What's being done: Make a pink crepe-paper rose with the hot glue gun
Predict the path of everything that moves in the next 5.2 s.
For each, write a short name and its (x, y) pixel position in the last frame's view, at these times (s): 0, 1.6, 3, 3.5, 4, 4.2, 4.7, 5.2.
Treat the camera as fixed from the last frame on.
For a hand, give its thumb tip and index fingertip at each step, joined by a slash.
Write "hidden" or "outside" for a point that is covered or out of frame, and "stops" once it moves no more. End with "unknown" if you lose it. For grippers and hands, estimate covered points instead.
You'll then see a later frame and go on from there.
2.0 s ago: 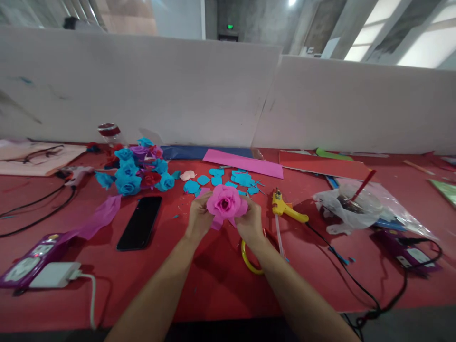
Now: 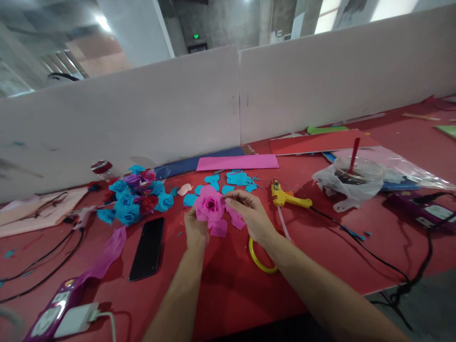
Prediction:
pink crepe-paper rose: (210, 205) (213, 206) (216, 206) (203, 204) (170, 202) (175, 198) (214, 204) (227, 208)
right hand: (227, 200)/(226, 200) (225, 202)/(227, 205) (229, 202)/(230, 206) (231, 197)/(232, 202) (226, 202)/(228, 206) (224, 205)/(226, 209) (221, 211)/(221, 207) unknown

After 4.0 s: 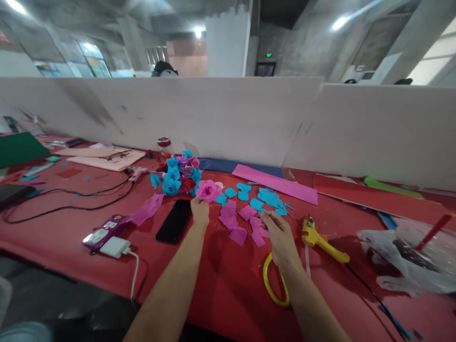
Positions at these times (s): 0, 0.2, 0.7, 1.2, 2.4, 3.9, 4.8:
pink crepe-paper rose: (208, 191) (214, 190) (247, 210) (260, 220) (246, 204) (247, 206) (242, 208)
left hand: (211, 197)/(210, 198) (221, 198)/(217, 196) unknown
right hand: (261, 214)/(260, 219) (258, 216)/(257, 220) (252, 220)/(252, 216) unknown

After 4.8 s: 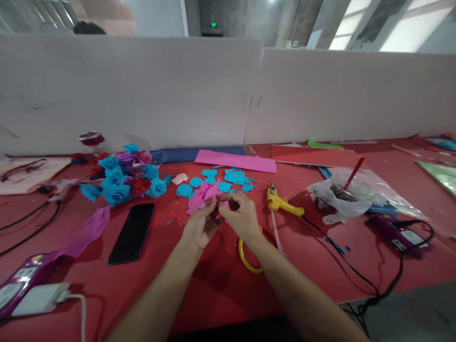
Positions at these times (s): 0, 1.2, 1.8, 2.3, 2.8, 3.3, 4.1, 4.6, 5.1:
pink crepe-paper rose: (206, 197) (198, 188) (198, 189) (197, 189) (198, 189) (201, 188) stops
left hand: (215, 199)/(214, 199) (203, 197)/(207, 193) (203, 197)/(207, 193) (206, 197)/(206, 194) (206, 198)/(207, 195) stops
right hand: (221, 203)/(218, 199) (220, 208)/(212, 204) stops

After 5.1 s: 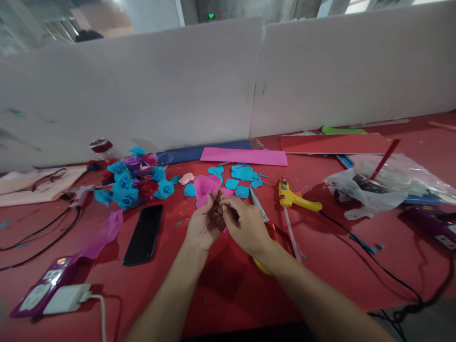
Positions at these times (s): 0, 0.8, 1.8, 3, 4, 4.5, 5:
pink crepe-paper rose: (207, 188) (205, 190) (204, 189) (216, 194) (211, 194) (220, 199) (196, 187)
left hand: (211, 196)/(216, 193) (210, 197)/(215, 187) (215, 197)/(214, 195) (223, 205)/(220, 209) (223, 203)/(220, 196) (225, 209)/(221, 198) (204, 191)/(208, 189)
right hand: (226, 208)/(219, 207) (227, 208)/(219, 206) (226, 208)/(219, 209) (221, 208)/(226, 200) (225, 201)/(227, 199) (223, 207)/(228, 209) (229, 197)/(220, 199)

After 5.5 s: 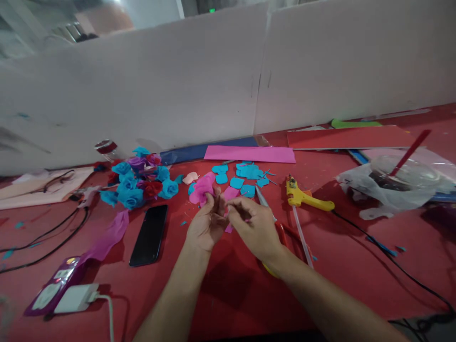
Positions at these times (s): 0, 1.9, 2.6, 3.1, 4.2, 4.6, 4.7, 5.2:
pink crepe-paper rose: (203, 189) (236, 206) (237, 206) (237, 206) (239, 207) (207, 190) (210, 192) (211, 192)
thin wooden toothpick: (224, 201) (252, 201) (252, 201) (250, 201) (251, 201) (236, 201) (233, 201) (223, 202)
left hand: (214, 192)/(216, 191) (222, 214)/(227, 203) (224, 212)/(229, 204) (223, 211)/(230, 204) (228, 211)/(236, 206) (216, 194)/(217, 194) (217, 195)/(220, 194) (216, 197)/(223, 190)
right hand: (232, 208)/(226, 208) (267, 204)/(269, 200) (267, 204)/(268, 201) (264, 205)/(264, 202) (263, 206)/(261, 204) (251, 200)/(244, 199) (236, 205)/(230, 205) (231, 211)/(227, 217)

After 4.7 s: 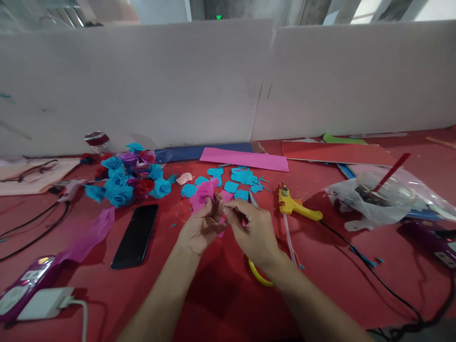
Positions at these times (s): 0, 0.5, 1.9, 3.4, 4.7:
thin wooden toothpick: (228, 206) (217, 205) stops
right hand: (230, 210)/(224, 209) (224, 216)/(220, 221) (226, 216)/(222, 224) (225, 213)/(221, 222) (227, 216)/(226, 227)

